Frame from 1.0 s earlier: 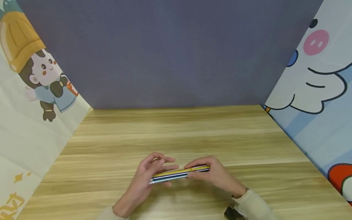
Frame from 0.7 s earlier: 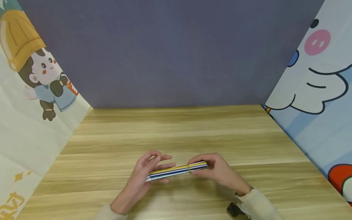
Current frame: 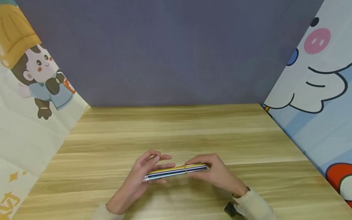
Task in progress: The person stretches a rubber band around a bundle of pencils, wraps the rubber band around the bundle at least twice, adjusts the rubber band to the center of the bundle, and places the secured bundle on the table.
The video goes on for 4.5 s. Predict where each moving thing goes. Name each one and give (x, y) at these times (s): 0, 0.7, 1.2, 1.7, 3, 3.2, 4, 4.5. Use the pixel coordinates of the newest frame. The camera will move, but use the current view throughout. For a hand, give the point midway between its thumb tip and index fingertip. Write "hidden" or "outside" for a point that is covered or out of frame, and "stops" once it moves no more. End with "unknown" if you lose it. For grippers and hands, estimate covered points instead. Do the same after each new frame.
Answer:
bundle of colored pencils: (176, 172) (178, 176) (176, 175) (181, 178) (182, 177) (179, 175) (183, 176) (183, 173)
yellow rubber band: (185, 170) (186, 175) (183, 173) (187, 177) (181, 174) (180, 173) (185, 176) (186, 172)
left hand: (161, 160) (163, 162) (160, 159) (166, 163) (169, 164) (165, 161) (171, 170) (172, 175)
right hand: (188, 172) (183, 180) (184, 176) (181, 178) (179, 181) (181, 177) (182, 180) (186, 175)

